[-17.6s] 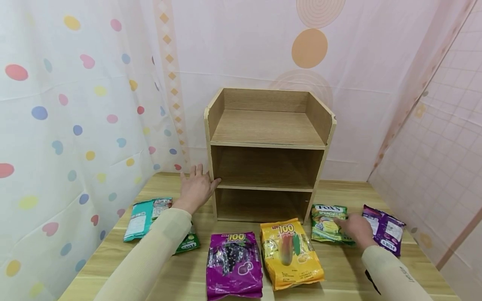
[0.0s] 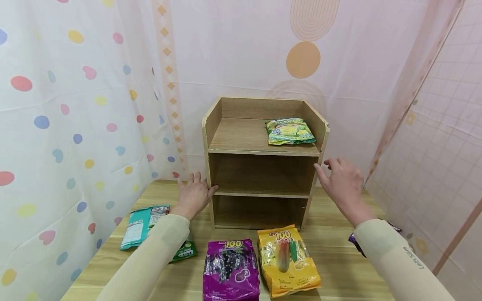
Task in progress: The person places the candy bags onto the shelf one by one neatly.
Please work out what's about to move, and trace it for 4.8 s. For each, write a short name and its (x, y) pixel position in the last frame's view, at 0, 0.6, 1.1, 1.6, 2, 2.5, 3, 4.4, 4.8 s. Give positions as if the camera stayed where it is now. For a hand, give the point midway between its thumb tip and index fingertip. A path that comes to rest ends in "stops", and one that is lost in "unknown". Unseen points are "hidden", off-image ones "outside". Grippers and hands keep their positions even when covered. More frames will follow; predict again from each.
green Fox's candy bag: (182, 248) (182, 248) (182, 248) (182, 248) (182, 248) (182, 248) (182, 248) (177, 240) (178, 236)
left hand: (201, 184) (201, 185) (202, 184) (201, 184) (199, 186) (168, 208) unknown
right hand: (308, 166) (302, 179) (299, 187) (298, 190) stops

